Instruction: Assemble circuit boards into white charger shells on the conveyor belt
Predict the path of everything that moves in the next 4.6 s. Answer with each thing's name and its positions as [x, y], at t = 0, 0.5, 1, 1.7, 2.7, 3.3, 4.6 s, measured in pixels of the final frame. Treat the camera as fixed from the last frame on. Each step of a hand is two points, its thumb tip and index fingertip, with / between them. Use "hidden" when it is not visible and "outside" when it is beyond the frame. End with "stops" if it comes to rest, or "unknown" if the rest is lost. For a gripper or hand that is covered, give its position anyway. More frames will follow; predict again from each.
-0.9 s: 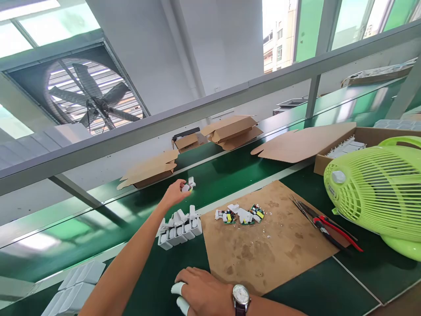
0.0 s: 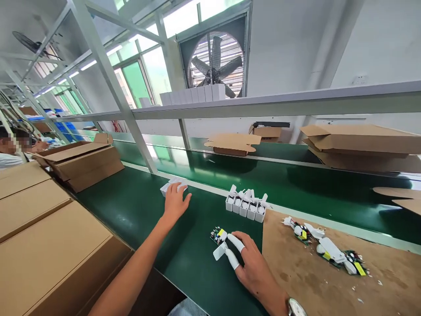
circuit board with white plug cap: [218, 236] [218, 236] [219, 237] [229, 238] [237, 220] [231, 223] [234, 220]
white charger shell: [175, 188] [211, 211] [219, 219] [220, 216] [224, 221] [226, 226] [228, 227]
left hand: [189, 195]/[189, 190] [208, 211]/[208, 211] [224, 228]/[224, 212] [214, 218]/[225, 211] [225, 232]/[225, 209] [223, 232]/[230, 213] [226, 233]/[233, 214]
right hand: [236, 251]/[228, 240] [226, 258]/[221, 247] [234, 249]/[228, 242] [247, 245]/[238, 220] [247, 234]/[247, 216] [243, 240]/[239, 220] [241, 238]/[239, 217]

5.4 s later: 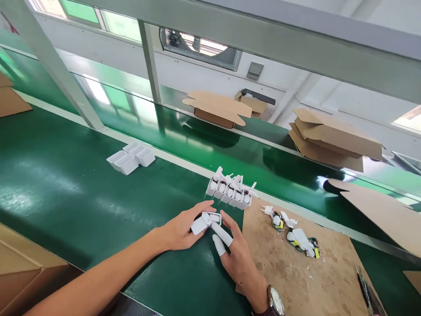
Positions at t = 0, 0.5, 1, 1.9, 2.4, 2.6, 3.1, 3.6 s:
circuit board with white plug cap: [208, 220] [199, 215] [202, 217] [202, 217] [203, 214] [209, 211] [212, 210] [215, 209]
white charger shell: [213, 220] [207, 219] [208, 225] [210, 224] [208, 225] [207, 223] [211, 222] [207, 213]
left hand: [203, 225]/[213, 202] [202, 223]/[208, 197] [207, 230]/[207, 197] [203, 217]/[212, 202] [202, 217]/[211, 204] [209, 230]/[211, 202] [215, 239]/[215, 209] [204, 222]/[208, 200]
right hand: [221, 235]/[212, 220] [211, 230]/[203, 218] [216, 232]/[205, 221] [217, 235]/[206, 222] [213, 234]/[206, 223] [215, 229]/[210, 217] [221, 222]/[208, 219] [222, 228]/[215, 214]

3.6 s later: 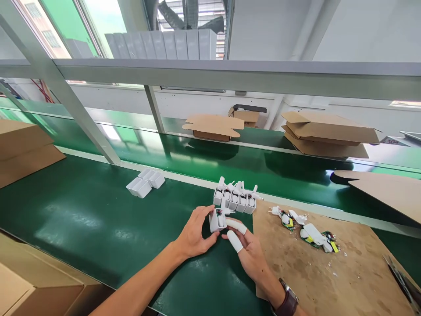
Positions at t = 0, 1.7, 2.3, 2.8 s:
circuit board with white plug cap: [222, 216] [193, 182] stops
white charger shell: [216, 221] [192, 190] stops
row of assembled white chargers: [235, 198] [235, 198] [240, 172] [234, 169]
left hand: [215, 230]/[215, 208] [213, 206]/[209, 189] [228, 180]/[222, 167] [228, 181]/[225, 166]

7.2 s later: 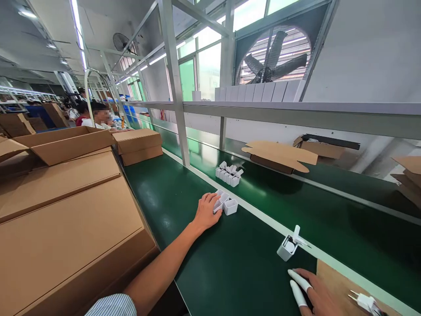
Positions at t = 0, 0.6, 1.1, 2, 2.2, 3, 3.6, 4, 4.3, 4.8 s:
white charger shell: [218, 205] [220, 201] [218, 202] [267, 244] [265, 249] [265, 247] stops
circuit board with white plug cap: [372, 307] [372, 307] [372, 307] [372, 307] outside [283, 266] [271, 268] [272, 270] outside [259, 307]
left hand: [218, 209]/[221, 197] [230, 212]/[228, 206] [227, 212]/[222, 201] [276, 260]/[264, 251] [270, 265]/[267, 252] [265, 256]/[271, 242] [262, 253]/[269, 240] [263, 254]/[269, 239] [263, 255]/[269, 235] [264, 258]/[271, 235]

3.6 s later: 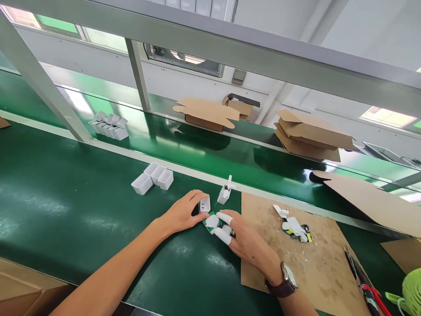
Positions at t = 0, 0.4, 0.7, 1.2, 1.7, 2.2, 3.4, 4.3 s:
white charger shell: [205, 205] [204, 205] [205, 205] [205, 205] [205, 206] [206, 206] [212, 213] [214, 216]
circuit board with white plug cap: [212, 223] [213, 223] [209, 265] [206, 257] [222, 230] [224, 220] [222, 216] [223, 217]
left hand: [205, 212]/[209, 198] [205, 213]/[209, 198] [205, 213]/[209, 194] [206, 215]/[210, 194] [207, 217]/[211, 194] [207, 219]/[209, 191] [211, 217]/[220, 198] [213, 221]/[221, 201]
right hand: [217, 230]/[216, 220] [218, 230]/[210, 220] [227, 223]/[221, 213] [212, 256]/[203, 247] [231, 239]/[223, 216] [233, 227]/[228, 209] [230, 226]/[231, 213] [228, 228]/[229, 212]

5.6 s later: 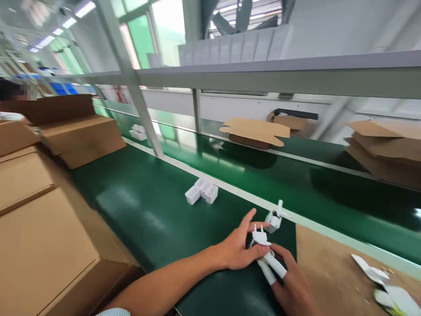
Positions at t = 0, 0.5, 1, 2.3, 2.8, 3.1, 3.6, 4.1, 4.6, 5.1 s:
white charger shell: [262, 251] [272, 258] [272, 255] [269, 254] [269, 253] [280, 261] [272, 256] [278, 264] [274, 257] [273, 256]
circuit board with white plug cap: [261, 239] [265, 242] [262, 240] [263, 239] [280, 236] [277, 242] [280, 241] [269, 251] [269, 245] [272, 239]
left hand: [268, 253]/[254, 208] [265, 250]/[260, 213] [261, 242]/[268, 223] [259, 243]/[262, 218] [268, 272]/[269, 225] [271, 270]/[275, 236] [268, 265]/[273, 232] [275, 276]/[262, 215] [276, 277]/[259, 213] [274, 275]/[272, 229]
right hand: [271, 265]/[264, 244] [275, 263]/[265, 249] [273, 261]/[267, 243] [272, 262]/[267, 243] [281, 255]/[273, 242] [287, 253]/[267, 244] [286, 251]/[270, 243] [279, 265]/[269, 250] [277, 264]/[268, 250] [282, 249]/[267, 242]

